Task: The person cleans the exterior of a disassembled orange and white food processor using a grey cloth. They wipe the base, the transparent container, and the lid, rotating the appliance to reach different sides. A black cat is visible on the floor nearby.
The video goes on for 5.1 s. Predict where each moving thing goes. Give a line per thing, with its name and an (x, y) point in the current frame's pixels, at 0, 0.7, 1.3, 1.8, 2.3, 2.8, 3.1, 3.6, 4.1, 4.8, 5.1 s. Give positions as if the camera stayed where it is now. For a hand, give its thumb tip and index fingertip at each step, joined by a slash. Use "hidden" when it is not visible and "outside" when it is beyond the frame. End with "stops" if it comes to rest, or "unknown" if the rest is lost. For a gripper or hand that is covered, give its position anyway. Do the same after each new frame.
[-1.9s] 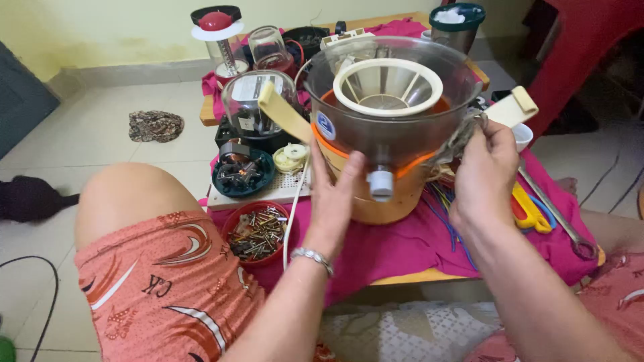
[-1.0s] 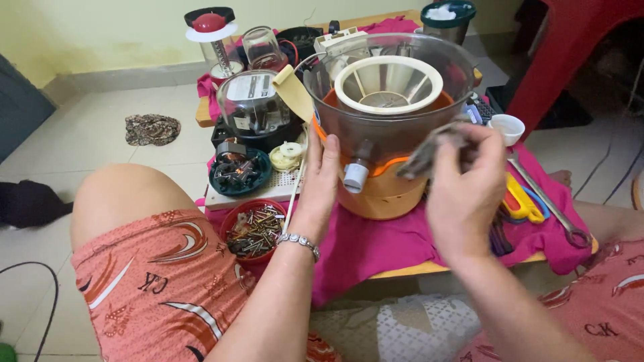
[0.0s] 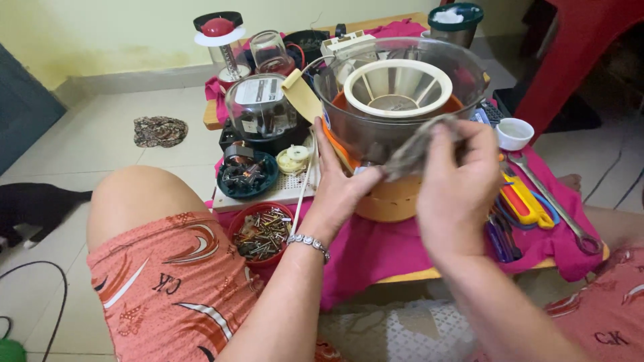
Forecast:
grey cloth: (417, 147) (475, 128) (455, 169) (445, 180) (443, 191) (434, 187) (437, 191) (438, 187) (451, 232) (461, 238) (440, 253)
orange and cream food processor with clear bowl: (395, 134) (380, 127) (379, 128) (375, 133) stops
left hand: (379, 171)/(312, 121) (339, 161)/(320, 104) (330, 146)/(297, 137) (414, 224)/(405, 206) (439, 244)/(437, 191) (439, 241)/(447, 198) (434, 238)/(430, 187) (435, 239)/(435, 197) (435, 233)/(430, 188) (436, 216)/(439, 193) (425, 216)/(432, 199)
right hand: (441, 132)/(443, 132) (493, 125)/(494, 113) (468, 164)/(473, 146) (460, 175)/(464, 162) (438, 203)/(445, 182) (434, 193)/(436, 181) (440, 197)/(437, 183) (441, 193)/(441, 171) (463, 243)/(457, 229) (475, 249)/(461, 229) (457, 269)/(443, 252)

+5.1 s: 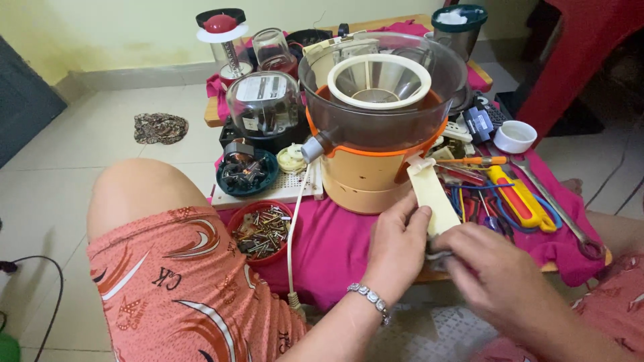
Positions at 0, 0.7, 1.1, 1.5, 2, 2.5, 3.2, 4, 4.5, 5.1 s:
grey cloth: (437, 251) (436, 245) (434, 247) (443, 238) (441, 242) (433, 263) (440, 221) (499, 210) (551, 199) (455, 117)
left hand: (422, 214)/(429, 198) (417, 213)/(419, 194) (414, 213)/(416, 194) (415, 214)/(416, 200) (417, 214)/(416, 195) (418, 211)/(417, 193) (407, 215)/(405, 195) (405, 208)/(409, 192) (444, 187)/(436, 173) (421, 132)/(410, 129)
right hand: (454, 267)/(440, 251) (464, 252)/(453, 233) (446, 260)/(438, 244) (462, 252)/(453, 235) (456, 253)/(445, 238) (438, 274)/(428, 258) (458, 229)/(446, 215) (421, 252)/(406, 240) (530, 212)/(552, 174) (458, 122)/(476, 88)

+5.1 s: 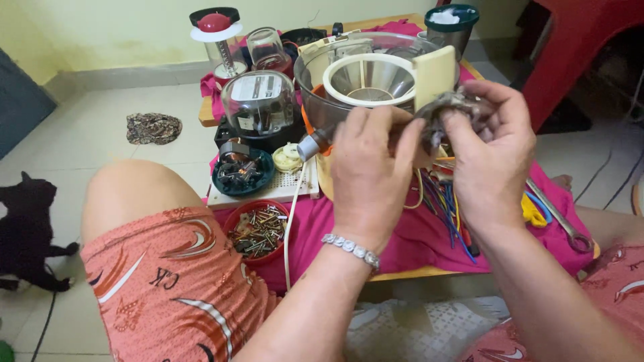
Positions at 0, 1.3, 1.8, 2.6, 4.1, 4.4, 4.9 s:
grey cloth: (450, 114) (430, 152) (442, 118) (428, 151) (439, 97) (405, 102) (421, 86)
left hand: (417, 128)/(405, 125) (404, 90)/(402, 96) (406, 91)/(405, 98) (410, 92)/(403, 102) (414, 106)/(409, 106) (401, 118)/(400, 106) (410, 116)/(404, 112)
right hand: (453, 118)/(470, 84) (424, 146)/(423, 140) (450, 117)/(447, 100) (437, 164)/(434, 142) (437, 105)/(439, 80) (416, 103)/(413, 89) (428, 75)/(428, 70)

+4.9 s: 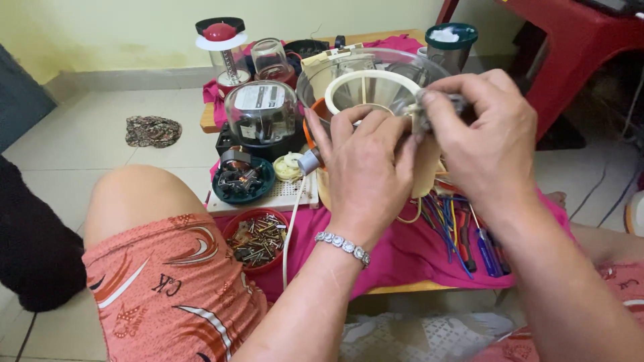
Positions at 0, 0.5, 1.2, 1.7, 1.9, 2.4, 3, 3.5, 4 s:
grey cloth: (428, 109) (449, 102) (437, 104) (463, 106) (446, 103) (439, 108) (414, 135) (415, 138) (442, 118)
left hand: (417, 138)/(411, 133) (416, 140)/(413, 132) (413, 142)/(409, 134) (418, 138)/(412, 134) (420, 139)/(414, 128) (416, 140)/(413, 132) (410, 150)/(413, 118) (416, 147)/(412, 129) (417, 118)/(413, 117)
right hand: (434, 98)/(434, 94) (450, 91)/(448, 89) (437, 90)/(436, 91) (471, 110)/(473, 93) (450, 109)/(455, 102) (444, 115)/(449, 110) (429, 140)/(426, 126) (430, 143)/(429, 131) (444, 113)/(447, 101)

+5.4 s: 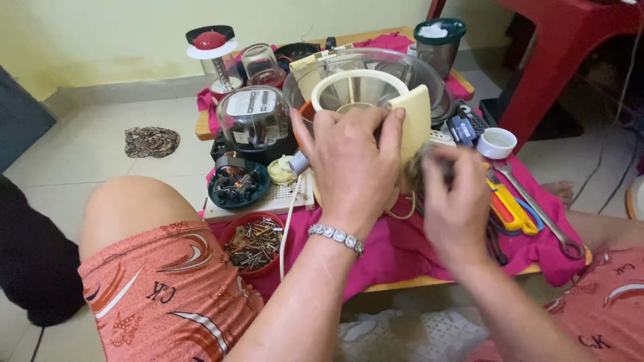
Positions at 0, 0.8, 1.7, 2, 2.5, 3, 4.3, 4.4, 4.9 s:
grey cloth: (423, 169) (437, 143) (419, 190) (420, 194) (417, 195) (416, 192) (423, 195) (424, 199) (428, 192)
right hand: (429, 163)/(433, 157) (450, 126)/(438, 126) (424, 188)/(421, 182) (429, 186)/(418, 188) (431, 179)/(415, 186) (422, 187)/(407, 190) (430, 184)/(418, 185) stops

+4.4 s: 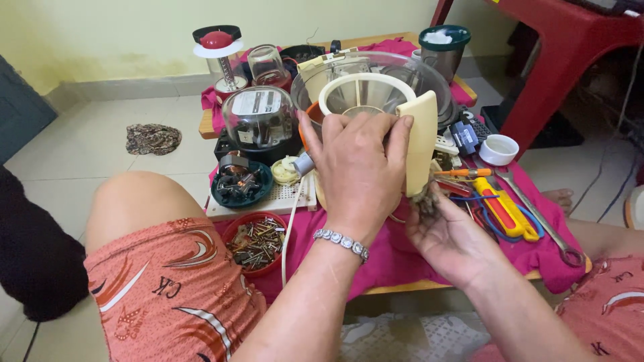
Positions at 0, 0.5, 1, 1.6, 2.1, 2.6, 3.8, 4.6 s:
grey cloth: (425, 203) (429, 196) (436, 186) (428, 199) (434, 171) (442, 155) (439, 148) (429, 186)
right hand: (436, 189)/(422, 185) (434, 189)/(420, 189) (458, 169)/(423, 166) (438, 175)/(427, 170) (442, 170)/(428, 162) (450, 150)/(447, 137) (445, 147)/(444, 131) (437, 186)/(432, 172)

